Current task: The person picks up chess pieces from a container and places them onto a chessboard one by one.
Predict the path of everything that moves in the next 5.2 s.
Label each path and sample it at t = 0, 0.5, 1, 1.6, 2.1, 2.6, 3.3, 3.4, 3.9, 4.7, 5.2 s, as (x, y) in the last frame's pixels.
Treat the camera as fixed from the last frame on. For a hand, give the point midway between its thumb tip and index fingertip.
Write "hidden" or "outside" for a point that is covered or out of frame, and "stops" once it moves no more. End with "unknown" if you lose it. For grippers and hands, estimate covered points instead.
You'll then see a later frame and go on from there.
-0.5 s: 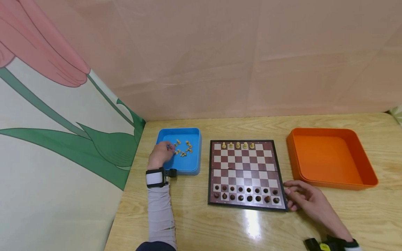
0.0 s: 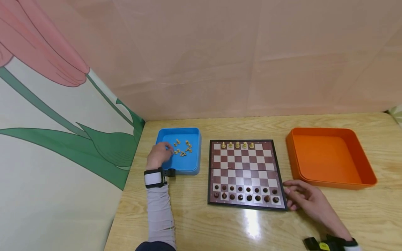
gold chess rook: (172, 149) (172, 145) (180, 140) (200, 139) (211, 140) (216, 143) stops
left hand: (182, 150) (183, 144) (189, 137) (210, 137) (221, 138) (226, 141) (228, 143) (228, 143) (228, 144) (217, 140) (201, 139)

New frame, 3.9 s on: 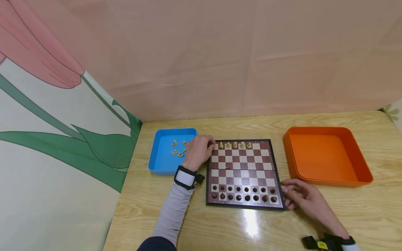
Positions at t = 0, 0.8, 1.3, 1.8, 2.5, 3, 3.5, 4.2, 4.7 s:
gold chess knight: hidden hidden hidden hidden (176, 143) (175, 138) (184, 137) (223, 137) (243, 138)
left hand: (226, 144) (215, 140) (198, 139) (189, 141) (190, 142) (187, 137) (194, 133) (234, 134) (252, 135)

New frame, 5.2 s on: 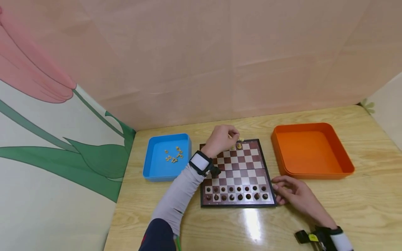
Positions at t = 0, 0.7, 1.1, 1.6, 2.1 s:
gold chess knight: (240, 141) (247, 143) stops
left hand: (250, 136) (258, 141) stops

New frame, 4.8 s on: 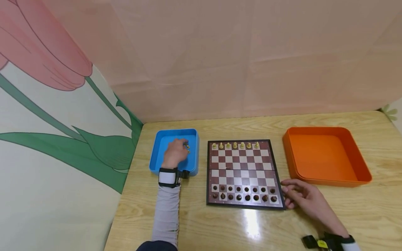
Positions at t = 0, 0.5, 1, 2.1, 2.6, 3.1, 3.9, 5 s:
gold chess rook: (185, 144) (185, 143) (182, 139) (194, 138) (213, 137) (231, 137) (251, 141) (263, 142)
left hand: (197, 143) (197, 141) (196, 141) (204, 135) (225, 133) (243, 134) (262, 140) (274, 141)

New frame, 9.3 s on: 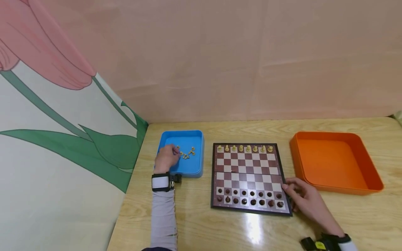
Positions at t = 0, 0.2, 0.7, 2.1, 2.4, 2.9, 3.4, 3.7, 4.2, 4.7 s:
gold chess pawn: (178, 154) (178, 152) (179, 148) (209, 148) (214, 150) (219, 152) stops
left hand: (189, 154) (189, 153) (189, 147) (221, 146) (225, 149) (229, 151) (230, 152) stops

